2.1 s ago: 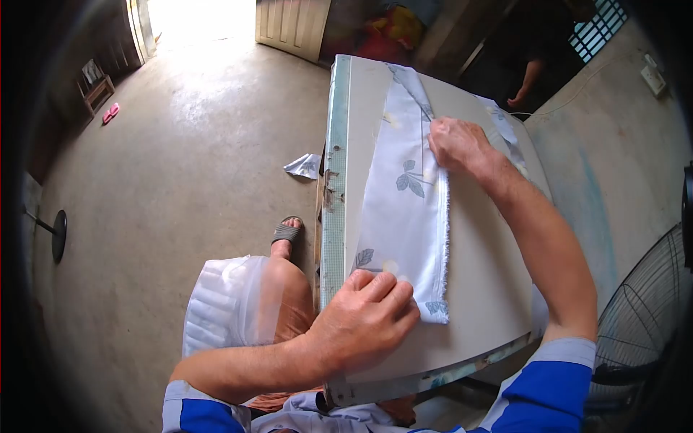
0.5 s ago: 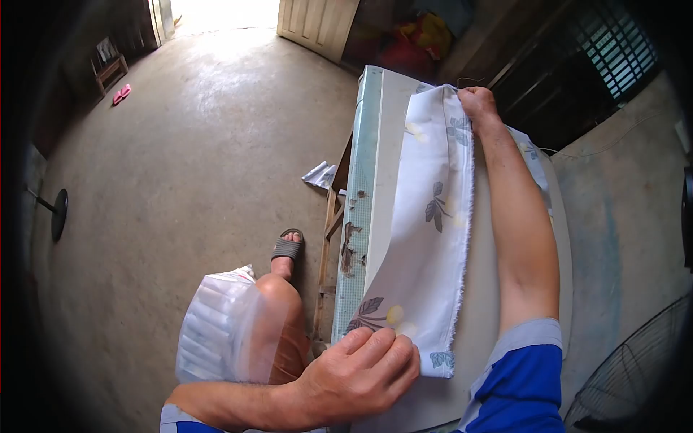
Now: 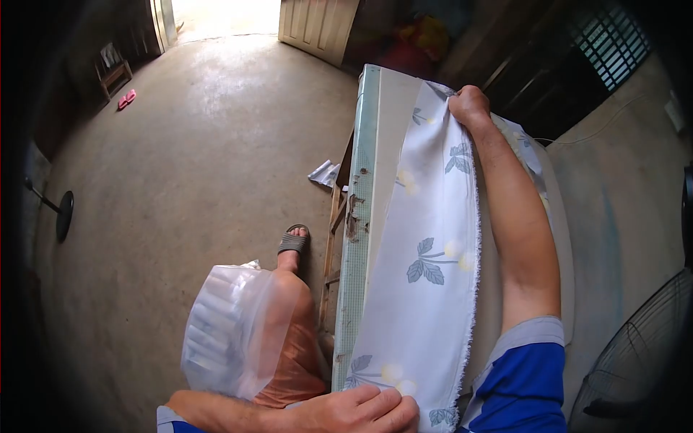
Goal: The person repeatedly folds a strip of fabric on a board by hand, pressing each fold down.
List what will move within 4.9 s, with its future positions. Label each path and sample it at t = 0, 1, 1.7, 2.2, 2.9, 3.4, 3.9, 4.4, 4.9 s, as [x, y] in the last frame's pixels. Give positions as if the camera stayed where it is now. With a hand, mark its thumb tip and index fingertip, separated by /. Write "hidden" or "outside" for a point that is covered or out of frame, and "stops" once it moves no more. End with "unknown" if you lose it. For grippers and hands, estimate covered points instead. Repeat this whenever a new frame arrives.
wide white leaf-print fabric strip: [431, 244] [431, 110] [439, 143] [438, 155] [423, 113] [434, 117] [473, 141] [483, 209] [478, 229]
left hand: [392, 431]/[407, 414] [418, 190]/[428, 170] [426, 279]/[439, 254] [425, 323]/[447, 298] [435, 188]/[442, 172] [449, 216]/[453, 203] [452, 243]/[456, 233] [441, 302]/[449, 288] [428, 311]/[435, 302]
right hand: [452, 99]/[457, 98] [430, 27]/[424, 29] [442, 64]/[449, 66] [454, 87]/[451, 78] [430, 61]/[430, 57] [455, 98]/[456, 89] [482, 273]/[488, 242] [477, 300]/[477, 289] [477, 309]/[477, 300]

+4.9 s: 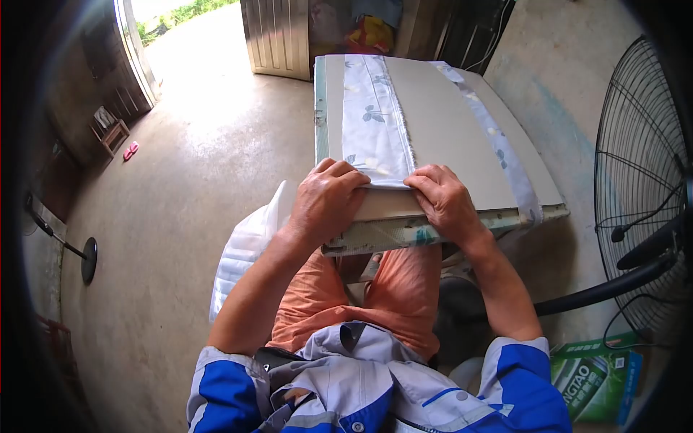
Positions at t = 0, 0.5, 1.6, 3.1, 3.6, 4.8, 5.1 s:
wide white leaf-print fabric strip: [374, 119] [376, 130] [377, 134] [420, 147] [413, 138] [382, 149] [380, 146]
left hand: [361, 189]/[365, 181] [360, 200]/[357, 189] [366, 196]/[352, 177] [400, 223]/[404, 193] [382, 223]/[385, 195] [371, 227]/[376, 210] [367, 212]/[367, 193]
right hand: [416, 191]/[409, 180] [419, 201]/[418, 185] [413, 193]/[425, 178] [369, 247]/[401, 193] [375, 242]/[400, 195] [425, 223]/[421, 207] [424, 211]/[425, 191]

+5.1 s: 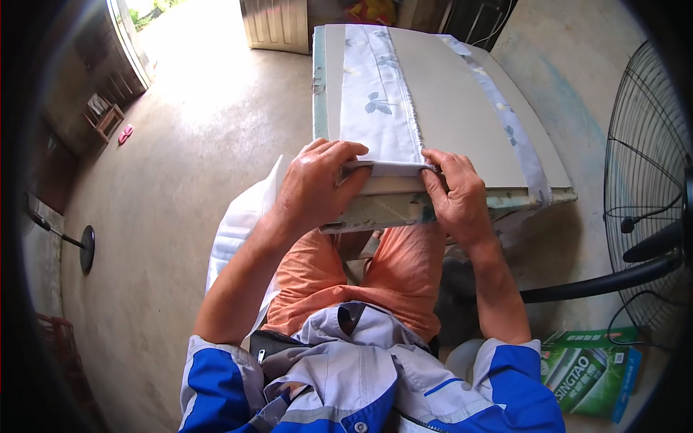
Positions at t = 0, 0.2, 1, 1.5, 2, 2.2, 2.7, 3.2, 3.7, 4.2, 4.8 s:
left hand: [362, 173]/[362, 151] [363, 167]/[356, 144] [366, 164]/[343, 135] [370, 162]/[357, 124] [409, 202]/[392, 153] [384, 196]/[372, 154] [378, 200]/[377, 169] [372, 200]/[376, 178] [362, 182]/[368, 166] [363, 169]/[354, 144] [363, 167]/[344, 138]
right hand: [425, 172]/[426, 152] [423, 167]/[428, 147] [350, 207]/[368, 158] [382, 217]/[412, 159] [384, 216]/[412, 159] [384, 217]/[411, 160] [407, 207]/[412, 172] [424, 198]/[421, 176] [427, 183]/[426, 164] [423, 170]/[429, 150] [382, 188]/[400, 146]

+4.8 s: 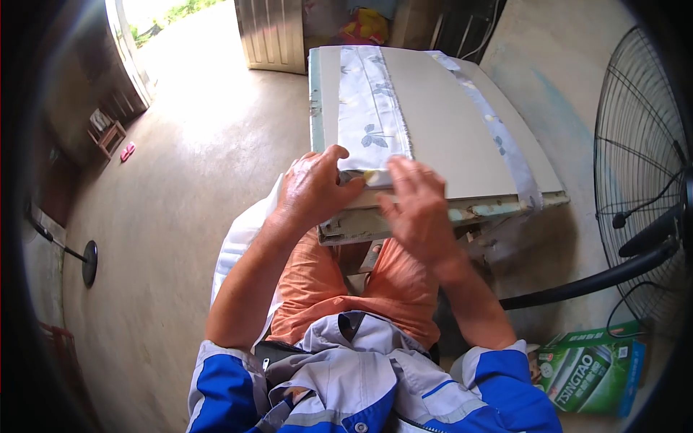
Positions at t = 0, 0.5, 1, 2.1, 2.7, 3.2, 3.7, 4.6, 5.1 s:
wide white leaf-print fabric strip: [371, 115] [376, 115] [360, 106] [373, 127] [375, 124] [370, 119] [376, 118] [373, 117] [368, 126]
left hand: [359, 182]/[341, 155] [356, 181]/[339, 154] [418, 214]/[396, 166] [363, 209]/[363, 185] [355, 184]/[353, 170] [357, 183]/[341, 156] [356, 183]/[341, 153] [371, 205]/[375, 175] [364, 211]/[370, 191]
right hand: [377, 200]/[392, 160] [380, 230]/[401, 173] [390, 219]/[402, 173] [414, 205]/[412, 184] [416, 183]/[420, 167] [413, 180]/[424, 160] [360, 231]/[376, 172] [397, 213]/[404, 176] [417, 207]/[413, 189]

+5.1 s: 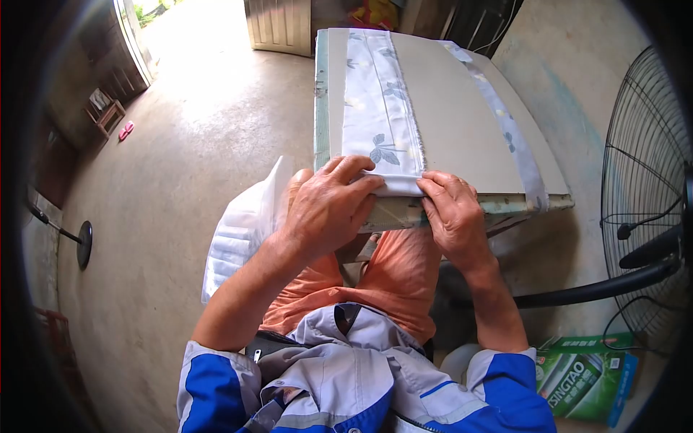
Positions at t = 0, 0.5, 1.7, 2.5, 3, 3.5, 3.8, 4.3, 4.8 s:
wide white leaf-print fabric strip: [379, 110] [381, 107] [388, 98] [380, 98] [380, 109] [379, 105] [378, 103] [376, 102] [376, 97]
left hand: [369, 201]/[377, 181] [367, 180]/[370, 160] [363, 168]/[347, 143] [385, 190]/[383, 157] [372, 203]/[377, 182] [367, 187]/[368, 167] [362, 179]/[362, 156] [362, 168]/[350, 144] [362, 169]/[342, 147]
right hand: [425, 201]/[421, 181] [429, 182]/[429, 162] [346, 213]/[371, 157] [391, 212]/[409, 165] [420, 203]/[416, 180] [427, 188]/[426, 168] [428, 181]/[429, 159] [425, 172]/[433, 147] [409, 171]/[423, 144]

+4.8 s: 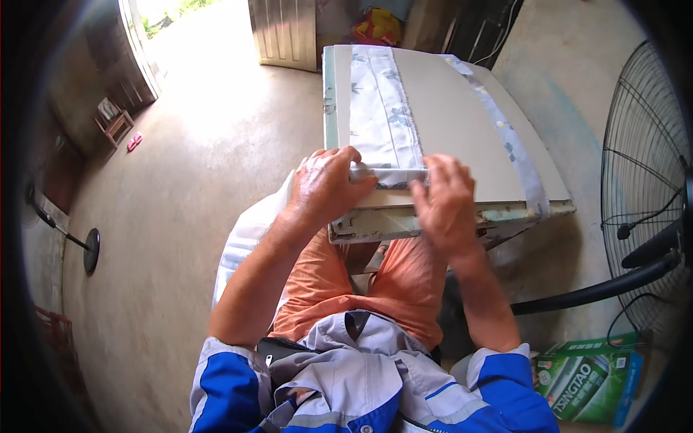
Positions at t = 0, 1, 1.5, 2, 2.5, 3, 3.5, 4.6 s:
left hand: [371, 181]/[352, 161] [401, 206]/[402, 171] [390, 210]/[393, 189] [376, 200]/[381, 183] [371, 178]/[373, 152] [371, 175]/[366, 151] [368, 176]/[365, 164] [380, 189]/[384, 176]
right hand: [415, 182]/[427, 156] [400, 223]/[416, 175] [425, 215]/[421, 189] [430, 199]/[427, 183] [430, 183]/[431, 164] [426, 177]/[434, 159] [360, 220]/[373, 180] [412, 208]/[421, 177]

